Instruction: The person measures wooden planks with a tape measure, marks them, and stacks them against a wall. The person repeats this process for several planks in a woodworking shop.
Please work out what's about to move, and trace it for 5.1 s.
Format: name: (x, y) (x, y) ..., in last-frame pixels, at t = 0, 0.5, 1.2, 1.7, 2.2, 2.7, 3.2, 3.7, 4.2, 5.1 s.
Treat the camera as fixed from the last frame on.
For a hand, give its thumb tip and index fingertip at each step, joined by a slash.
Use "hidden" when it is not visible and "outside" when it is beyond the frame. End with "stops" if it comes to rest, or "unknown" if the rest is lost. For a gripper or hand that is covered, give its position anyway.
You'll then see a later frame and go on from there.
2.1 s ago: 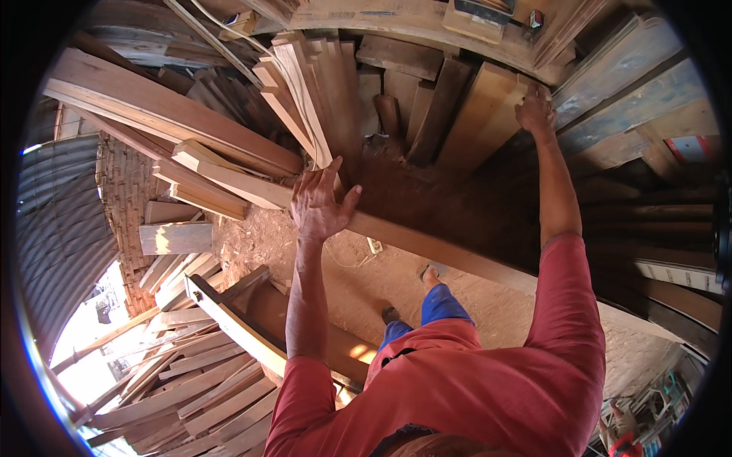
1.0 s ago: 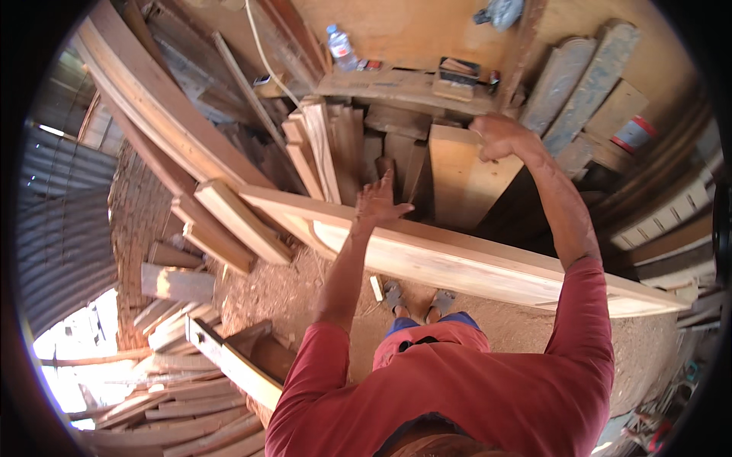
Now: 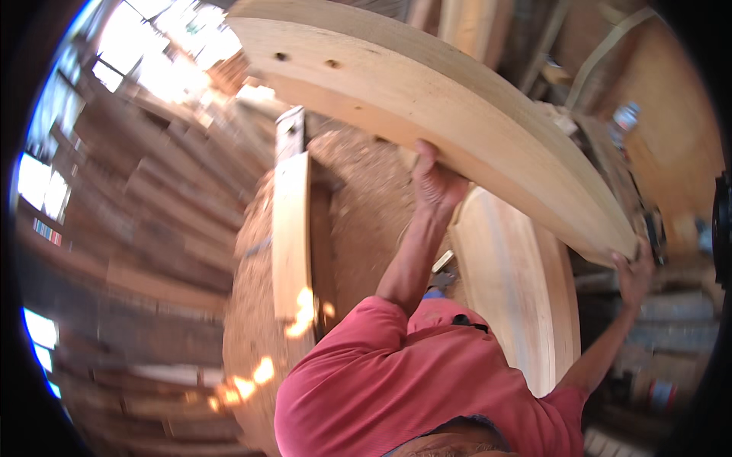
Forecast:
pale plank with two dark knots: (452, 114) (429, 241) (379, 236) (346, 242) (307, 236) (275, 221) (293, 218) (294, 226) stops
left hand: (420, 152)/(439, 119) (365, 242)/(381, 232) (327, 232)/(335, 229) (341, 249)/(356, 249) (330, 259)/(332, 257) (283, 257)/(275, 253) (316, 253)/(293, 236) (320, 273)/(298, 256) (328, 262)/(305, 246) (317, 235)/(297, 235)
right hand: (613, 257)/(632, 238) (558, 268)/(571, 247) (436, 225)/(457, 220) (385, 219)/(403, 224) (370, 238)/(375, 228) (419, 251)/(426, 253) (410, 245)/(417, 249) (417, 247)/(425, 250) (405, 232)/(413, 236) (378, 188)/(383, 189)

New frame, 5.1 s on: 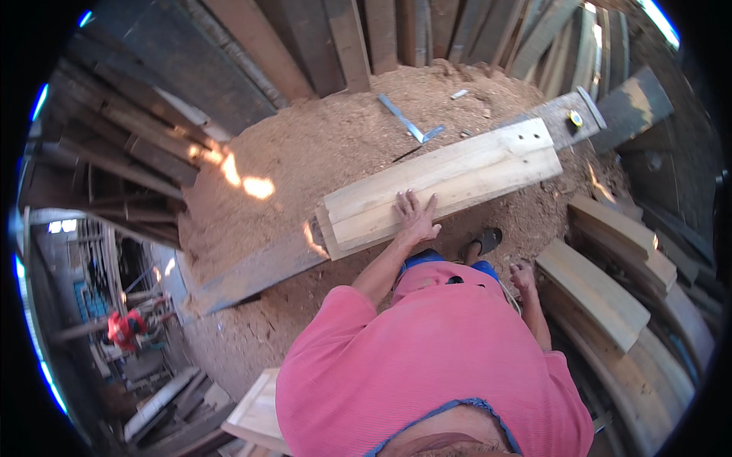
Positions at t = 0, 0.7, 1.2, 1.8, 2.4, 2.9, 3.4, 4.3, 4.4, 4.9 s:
yellow tape measure: (574, 119) (574, 119) (574, 119) (563, 120) (489, 171) (461, 197) (467, 191) (456, 168) (468, 165) (539, 140)
left hand: (438, 229)/(432, 195) (445, 221)/(433, 191) (447, 211)/(428, 183) (480, 207)/(449, 185) (475, 186)/(472, 187) (450, 203)/(449, 203) (427, 199)/(428, 198) (430, 226)/(403, 210) (428, 229)/(400, 212) (427, 228)/(396, 215)
right hand: (511, 265)/(511, 267) (547, 179)/(559, 179) (566, 147)/(576, 143) (557, 124)/(559, 119) (487, 173)/(483, 168) (458, 207)/(450, 181) (472, 203)/(461, 179) (462, 175)/(452, 164) (474, 173)/(465, 161) (541, 149)/(533, 135)

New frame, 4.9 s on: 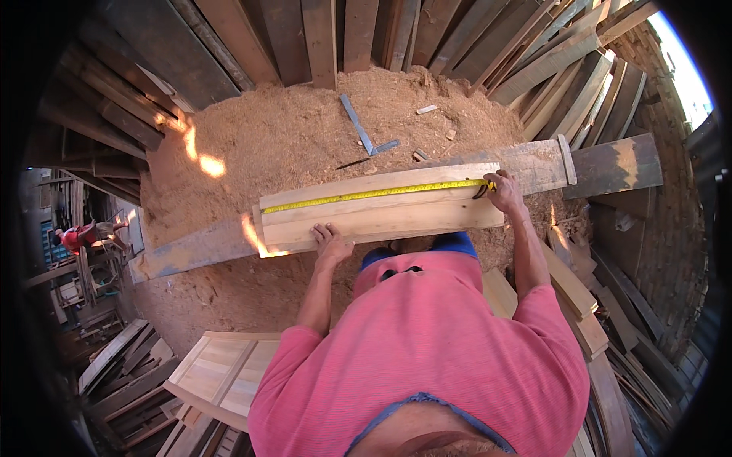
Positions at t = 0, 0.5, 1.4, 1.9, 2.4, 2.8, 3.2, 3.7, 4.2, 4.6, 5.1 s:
pale plank with two dark knots: (383, 208) (383, 208) (383, 208) (383, 208) (383, 208) (383, 208) (373, 214) (363, 219) (362, 175) (360, 173) (364, 188)
yellow tape measure: (489, 185) (488, 185) (444, 212) (526, 177) (516, 179) stops
left hand: (352, 244)/(327, 224) (354, 242)/(326, 225) (356, 243)/(330, 219) (354, 246)/(328, 222) (364, 236)/(333, 217) (308, 242)/(279, 235) (310, 246)/(314, 250) (306, 237)/(314, 238) (316, 207)/(302, 203) (274, 203)/(250, 202) (267, 211)/(255, 202)
right hand: (490, 193)/(487, 177) (492, 193)/(486, 178) (442, 222)/(438, 208) (518, 177)/(529, 166) (494, 179)/(505, 166) (411, 176)/(414, 162) (396, 200)/(399, 178) (376, 217)/(376, 188) (361, 173)/(362, 150) (354, 174)/(360, 148) (355, 194)/(360, 167)

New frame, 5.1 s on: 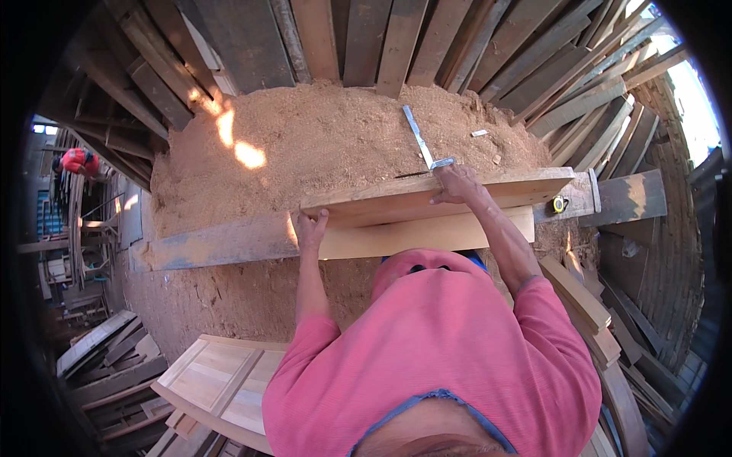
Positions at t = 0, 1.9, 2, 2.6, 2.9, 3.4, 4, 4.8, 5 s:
pale plank with two dark knots: (435, 199) (426, 238) (430, 233) (452, 229) (452, 225) (460, 225) (488, 218) stops
left hand: (325, 210)/(308, 199) (339, 232)/(317, 217) (344, 229)/(325, 211) (438, 218)/(420, 187) (434, 216)/(413, 186) (439, 219)/(419, 191) (445, 217)/(427, 190) (503, 235)/(506, 202) (505, 235)/(504, 201)
right hand: (434, 202)/(440, 177) (446, 216)/(454, 203) (454, 216)/(463, 205) (497, 271)/(503, 267) (509, 292)/(513, 290) (490, 286)/(488, 287) (497, 281)/(495, 286) (509, 349)/(508, 352) (530, 380)/(530, 387)

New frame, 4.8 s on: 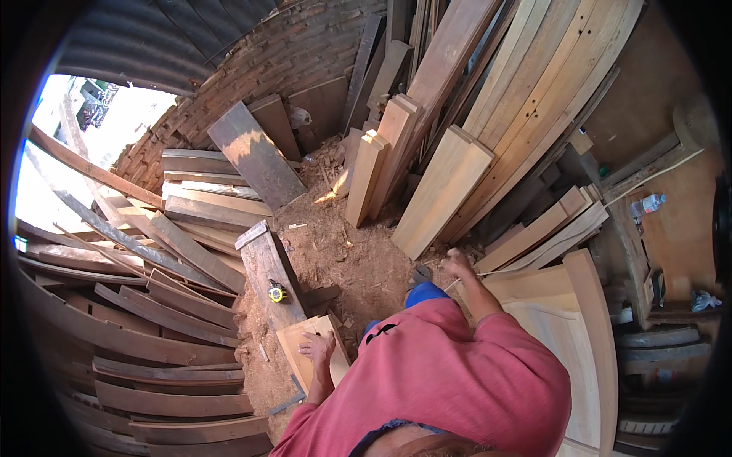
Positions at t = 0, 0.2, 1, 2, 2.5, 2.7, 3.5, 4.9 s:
short pale plank with tenon: (441, 192) (441, 192) (441, 190) (411, 211) (387, 232) (378, 215) (359, 167) (370, 160)
left hand: (330, 330)/(302, 334) (330, 326)/(303, 333) (340, 322)/(311, 331) (367, 253)/(355, 253) (356, 198)/(367, 201) (341, 174)/(358, 181) (342, 234)/(339, 237) (340, 267)/(340, 272)
right hand: (443, 260)/(449, 253) (471, 210)/(480, 200) (483, 169)/(491, 153) (424, 223)/(432, 208) (396, 254)/(400, 233) (390, 227)/(395, 211) (392, 155)/(399, 148) (467, 161)/(483, 149)

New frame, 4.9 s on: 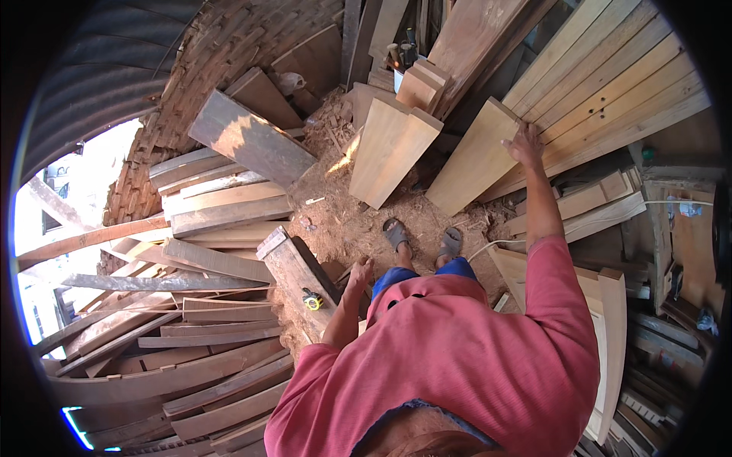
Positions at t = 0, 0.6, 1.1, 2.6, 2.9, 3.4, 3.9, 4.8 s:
short tan plank with tenon: (475, 158) (464, 183) (444, 232) (374, 156) stops
left hand: (371, 259)/(371, 261) (405, 256)/(397, 253) (408, 206)/(413, 197) (364, 250)/(364, 249) (360, 250)/(361, 251) (369, 255)/(372, 256) (401, 288)/(405, 288) (420, 373)/(433, 361)
right hand: (506, 141)/(524, 125) (488, 187)/(491, 165) (459, 259)/(454, 235) (409, 150)/(409, 129) (411, 163)/(412, 137) (453, 161)/(465, 144) (461, 203)/(467, 203) (370, 288)/(370, 272)

